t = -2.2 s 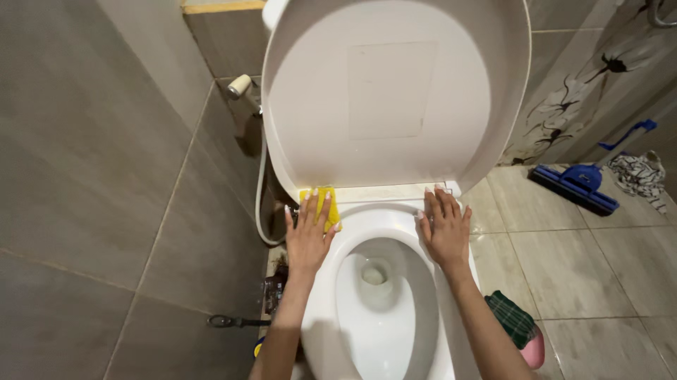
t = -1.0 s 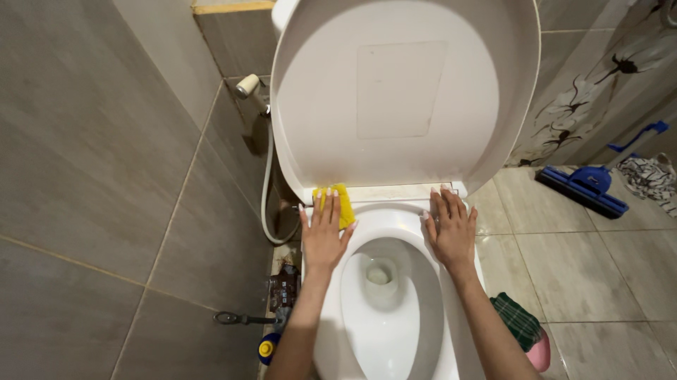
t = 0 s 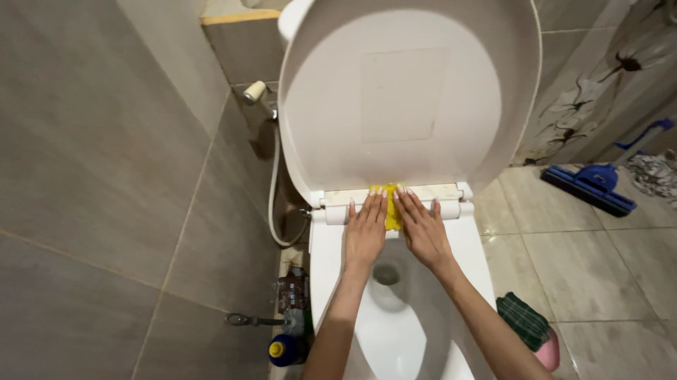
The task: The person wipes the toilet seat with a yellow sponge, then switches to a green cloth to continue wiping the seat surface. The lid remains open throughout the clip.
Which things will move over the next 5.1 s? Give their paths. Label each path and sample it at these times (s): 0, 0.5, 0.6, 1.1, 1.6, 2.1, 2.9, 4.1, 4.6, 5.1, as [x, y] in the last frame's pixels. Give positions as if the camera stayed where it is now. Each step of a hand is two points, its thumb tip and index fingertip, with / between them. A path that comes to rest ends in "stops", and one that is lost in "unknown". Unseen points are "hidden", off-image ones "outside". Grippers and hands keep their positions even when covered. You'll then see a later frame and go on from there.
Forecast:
yellow sponge: [387, 207] [331, 204] [326, 203] [349, 205] [395, 204] [361, 204] [325, 223] [334, 237] [366, 225] [429, 239]
left hand: [380, 223]/[383, 196] [325, 220]/[325, 194] [320, 221]/[320, 195] [345, 223]/[344, 197] [389, 221]/[394, 193] [352, 221]/[356, 193] [327, 240]/[320, 216] [335, 258]/[332, 232] [365, 247]/[362, 220] [428, 260]/[427, 232]
right hand: [406, 224]/[397, 196] [342, 223]/[332, 194] [336, 222]/[326, 194] [359, 223]/[352, 197] [404, 223]/[401, 199] [372, 223]/[365, 195] [341, 243]/[328, 218] [344, 258]/[338, 232] [382, 245]/[370, 219] [443, 260]/[435, 233]

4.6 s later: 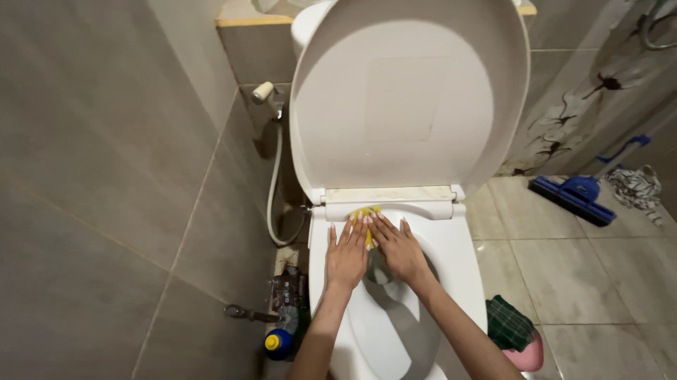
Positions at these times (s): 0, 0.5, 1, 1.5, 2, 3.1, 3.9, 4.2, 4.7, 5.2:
yellow sponge: [367, 227] [428, 242] [445, 243] [449, 239] [451, 252] [446, 213] [451, 210] [451, 216] stops
left hand: [366, 248]/[364, 223] [426, 262]/[425, 236] [443, 262]/[442, 236] [444, 257]/[442, 231] [442, 267]/[443, 244] [440, 233]/[439, 206] [447, 230]/[448, 205] [443, 236]/[446, 210] stops
right hand: [382, 246]/[372, 221] [440, 263]/[433, 237] [452, 264]/[450, 240] [453, 259]/[452, 233] [461, 265]/[464, 244] [456, 222]/[455, 201] [454, 234]/[456, 205] [453, 237]/[455, 209] [453, 238]/[461, 210] [451, 232]/[456, 205]

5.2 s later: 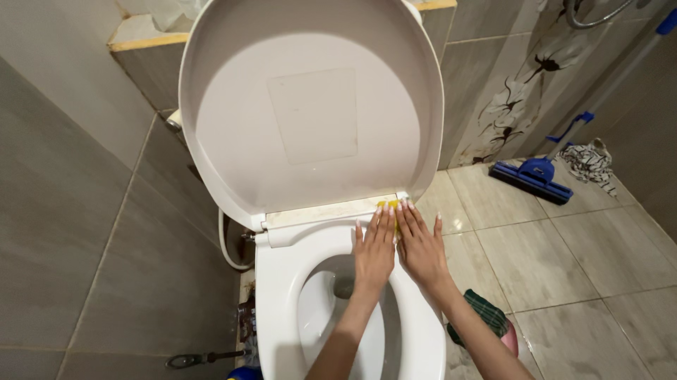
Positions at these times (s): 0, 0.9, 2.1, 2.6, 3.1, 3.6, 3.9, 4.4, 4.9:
yellow sponge: [396, 220] [378, 219] [401, 253] [397, 265] [395, 269] [406, 274] [406, 250] [413, 303] [384, 254]
left hand: [392, 241]/[391, 211] [370, 240]/[371, 212] [401, 270]/[395, 243] [391, 286]/[389, 259] [389, 290]/[388, 262] [402, 296]/[399, 268] [400, 269]/[400, 242] [407, 326]/[405, 296] [378, 277]/[375, 249]
right hand: [398, 235]/[400, 207] [385, 239]/[380, 208] [407, 273]/[403, 242] [399, 283]/[399, 254] [398, 288]/[398, 260] [411, 297]/[410, 266] [410, 270]/[410, 240] [418, 320]/[415, 292] [385, 271]/[383, 245]

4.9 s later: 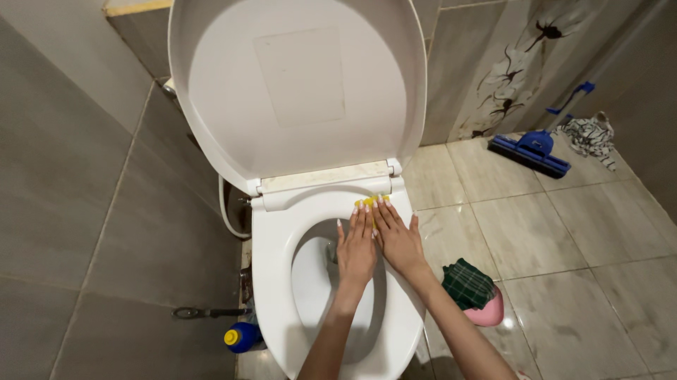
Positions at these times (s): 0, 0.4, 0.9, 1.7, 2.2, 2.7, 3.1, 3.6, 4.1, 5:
yellow sponge: [376, 215] [394, 258] [387, 218] [408, 258] [410, 287] [398, 222] [390, 218] [393, 277] [393, 246] [410, 254]
left hand: [369, 237]/[367, 210] [387, 282]/[387, 254] [383, 237]/[380, 212] [402, 276]/[403, 250] [403, 311]/[406, 283] [394, 240]/[394, 215] [386, 237]/[383, 213] [385, 299]/[386, 273] [392, 263]/[388, 237] [405, 276]/[405, 247]
right hand: [377, 231]/[376, 207] [398, 277]/[397, 249] [391, 237]/[390, 211] [411, 277]/[412, 248] [413, 309]/[415, 277] [400, 240]/[402, 213] [392, 236]/[390, 210] [394, 293]/[395, 265] [398, 263]/[397, 237] [415, 275]/[414, 247]

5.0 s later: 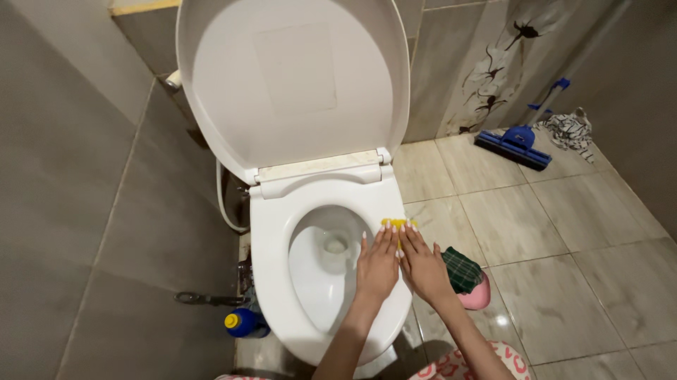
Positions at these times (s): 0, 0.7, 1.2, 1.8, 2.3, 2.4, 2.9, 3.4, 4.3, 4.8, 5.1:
yellow sponge: [399, 237] [391, 241] [386, 206] [390, 265] [378, 224] [375, 213] [382, 238] [390, 271] [391, 197] [400, 234] [403, 266]
left hand: [395, 258]/[394, 231] [386, 262]/[385, 237] [382, 225]/[379, 201] [385, 291]/[385, 261] [377, 246]/[371, 220] [374, 235]/[370, 209] [380, 260]/[376, 234] [383, 295]/[384, 267] [389, 211]/[387, 191] [394, 253]/[394, 227] [397, 289]/[398, 260]
right hand: [404, 258]/[403, 231] [393, 262]/[392, 235] [390, 224]/[386, 202] [396, 285]/[393, 258] [384, 242]/[377, 216] [381, 230]/[375, 206] [387, 255]/[381, 229] [395, 290]/[393, 263] [394, 211]/[395, 190] [403, 254]/[402, 226] [406, 288]/[406, 259]

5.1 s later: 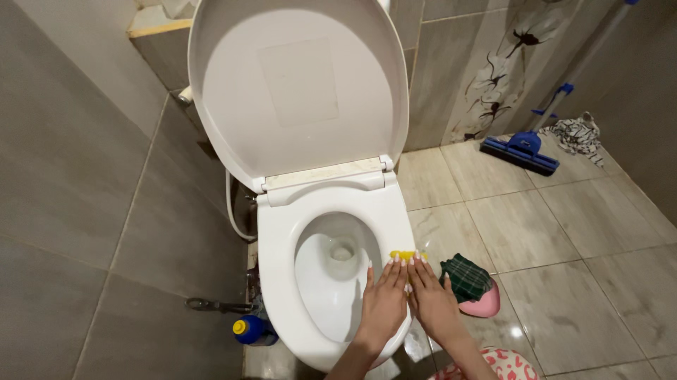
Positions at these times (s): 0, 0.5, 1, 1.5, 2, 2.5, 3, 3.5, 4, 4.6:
yellow sponge: [407, 270] [395, 226] [392, 200] [393, 209] [404, 261] [388, 235] [376, 204] [381, 225] [398, 268] [390, 205]
left hand: [402, 292]/[402, 264] [388, 241]/[389, 217] [386, 217]/[386, 193] [388, 225]/[386, 200] [401, 281]/[398, 253] [382, 253]/[381, 228] [371, 222]/[370, 199] [375, 244]/[373, 218] [389, 288]/[391, 262] [387, 221]/[385, 197]
right hand: [411, 292]/[411, 263] [397, 244]/[396, 219] [397, 218]/[393, 194] [396, 224]/[394, 200] [408, 280]/[406, 252] [390, 253]/[389, 229] [378, 219]/[377, 197] [384, 241]/[382, 217] [400, 287]/[401, 260] [393, 221]/[393, 198]

